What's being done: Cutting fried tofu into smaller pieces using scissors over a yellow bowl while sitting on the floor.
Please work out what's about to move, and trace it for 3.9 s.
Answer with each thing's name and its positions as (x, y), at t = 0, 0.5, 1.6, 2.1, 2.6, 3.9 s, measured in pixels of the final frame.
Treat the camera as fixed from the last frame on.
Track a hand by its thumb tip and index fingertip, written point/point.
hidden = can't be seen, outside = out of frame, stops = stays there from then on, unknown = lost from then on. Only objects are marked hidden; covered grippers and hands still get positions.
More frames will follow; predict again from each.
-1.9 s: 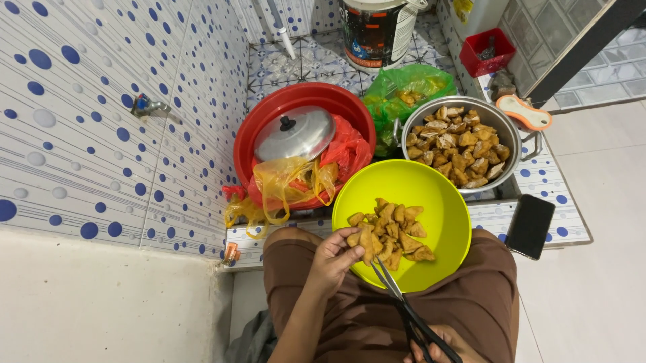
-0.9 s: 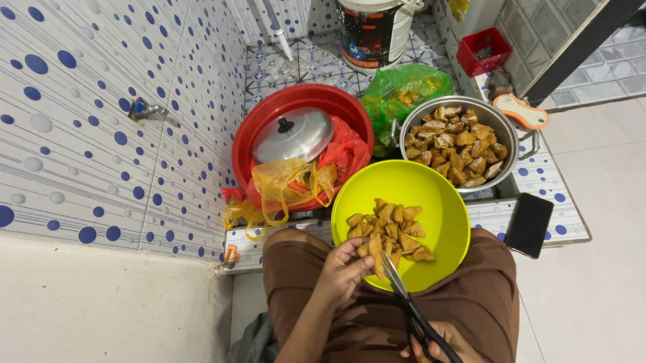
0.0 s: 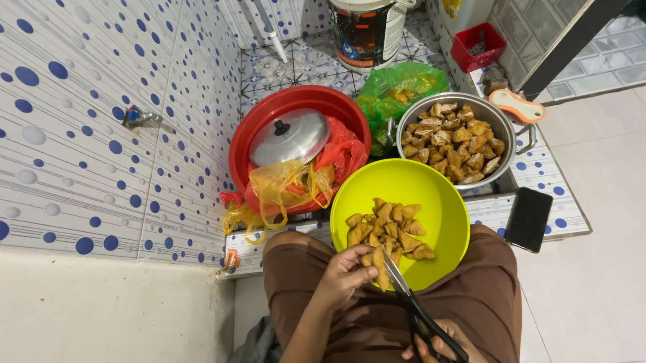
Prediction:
black-handled scissors: (413, 305) (411, 305) (517, 249) (533, 254) (527, 245) (526, 245)
fried tofu piece: (378, 266) (376, 266) (356, 241) stops
left hand: (376, 271)/(378, 253) (372, 270)/(373, 251) (316, 215)/(319, 209) (306, 187)/(311, 191) (263, 179)/(266, 175) (312, 168)/(315, 171)
right hand: (432, 334)/(420, 347) (426, 333)/(421, 344) (507, 270)/(492, 278) (507, 265)/(501, 273) (505, 257)/(493, 272) (504, 260)/(496, 270)

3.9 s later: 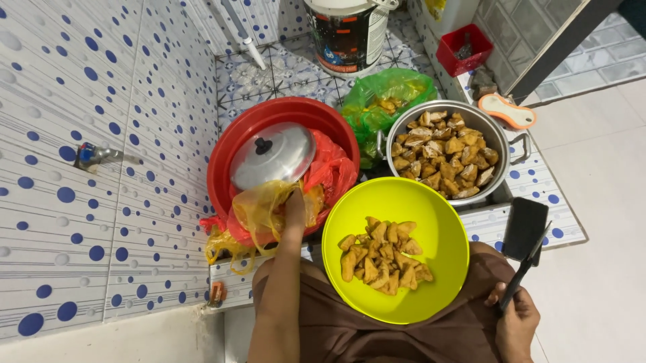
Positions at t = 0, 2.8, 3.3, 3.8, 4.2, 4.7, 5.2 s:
black-handled scissors: (525, 267) hidden hidden (409, 351) (409, 354) (410, 354) (411, 345)
fried tofu piece: hidden (358, 281) (360, 283) (363, 283) (362, 280) (368, 288) (376, 293)
left hand: (297, 188)/(300, 190) (350, 292)/(347, 276) (354, 296)/(352, 278) (364, 300)/(362, 284) (360, 298)/(357, 279) (366, 304)/(364, 286) (376, 307)/(375, 293)

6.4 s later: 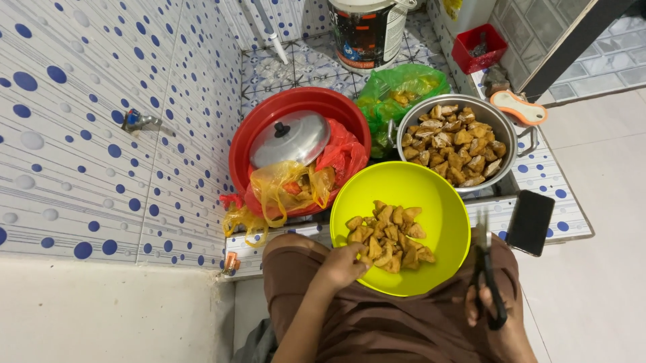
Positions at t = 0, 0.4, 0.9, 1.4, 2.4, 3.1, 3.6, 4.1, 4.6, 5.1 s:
black-handled scissors: (485, 267) (517, 255) (538, 254) (533, 254) (434, 292) (402, 319) stops
fried tofu piece: (364, 261) (377, 271) (377, 271) (377, 271) (377, 271) hidden hidden hidden hidden hidden
left hand: (368, 263)/(364, 249) (344, 232)/(346, 220) (302, 186)/(309, 188) (307, 184)/(307, 184) (357, 254)/(353, 242) (352, 257)/(351, 241) (353, 256)/(349, 242) (358, 261)/(355, 245) stops
right hand: (482, 284)/(466, 302) (500, 272)/(491, 283) (512, 267)/(501, 278) (509, 266)/(498, 282) (447, 335)/(425, 325) outside/(413, 362) unknown

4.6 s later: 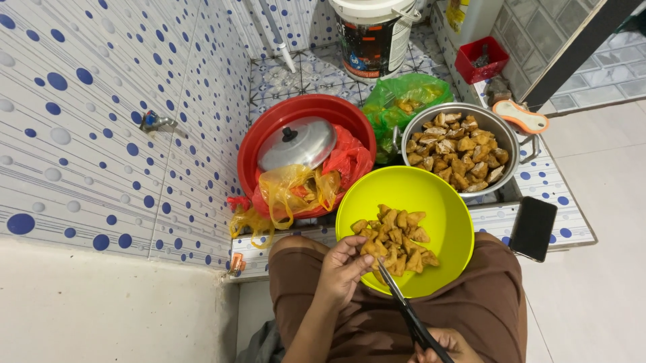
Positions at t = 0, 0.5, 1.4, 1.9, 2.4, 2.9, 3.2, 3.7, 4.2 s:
black-handled scissors: (409, 313) (412, 313) (413, 307) (410, 306) (453, 281) (512, 254) (536, 259) stops
fried tofu piece: (372, 253) (375, 258) (379, 262) (378, 265) (379, 273) stops
left hand: (371, 258)/(367, 242) (371, 258)/(367, 243) (378, 267)/(376, 251) (377, 270)/(376, 254) (364, 258)/(363, 244) (357, 240)/(361, 227) (305, 206)/(306, 200) (310, 199)/(314, 201) (299, 203)/(303, 195)
right hand: (424, 352)/(422, 358) (430, 349)/(423, 358) (432, 346)/(423, 356) (427, 347)/(427, 352) (465, 309)/(446, 317) (499, 279)/(491, 293) (509, 271)/(503, 277) stops

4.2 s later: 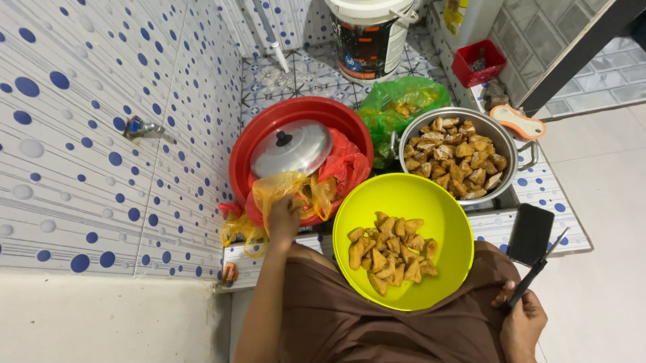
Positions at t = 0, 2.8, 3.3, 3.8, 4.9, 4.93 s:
black-handled scissors: (535, 270) (402, 330) (405, 332) (403, 327) stops
fried tofu piece: hidden (360, 266) (362, 270) (370, 269) (374, 272) (374, 272)
left hand: (295, 211)/(299, 202) (355, 274)/(357, 254) (363, 282)/(361, 257) (367, 283)/(365, 257) (375, 288)/(373, 267) (375, 288)/(373, 266)
right hand: (512, 282)/(503, 291) outside outside outside stops

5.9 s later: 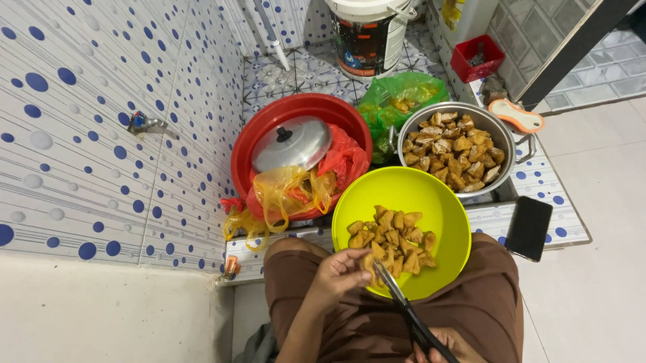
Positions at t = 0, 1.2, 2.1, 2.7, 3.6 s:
black-handled scissors: (410, 314) (530, 264) (526, 258) (528, 259) (515, 257)
fried tofu piece: (370, 266) (384, 261) stops
left hand: (370, 275)/(372, 252) (302, 197)/(308, 195) (322, 182)/(324, 185) (312, 170)/(313, 171) (295, 204)/(292, 195)
right hand: (432, 341)/(423, 353) (509, 275)/(499, 287) (504, 274)/(498, 285) (507, 276)/(500, 291) (499, 260)/(515, 275)

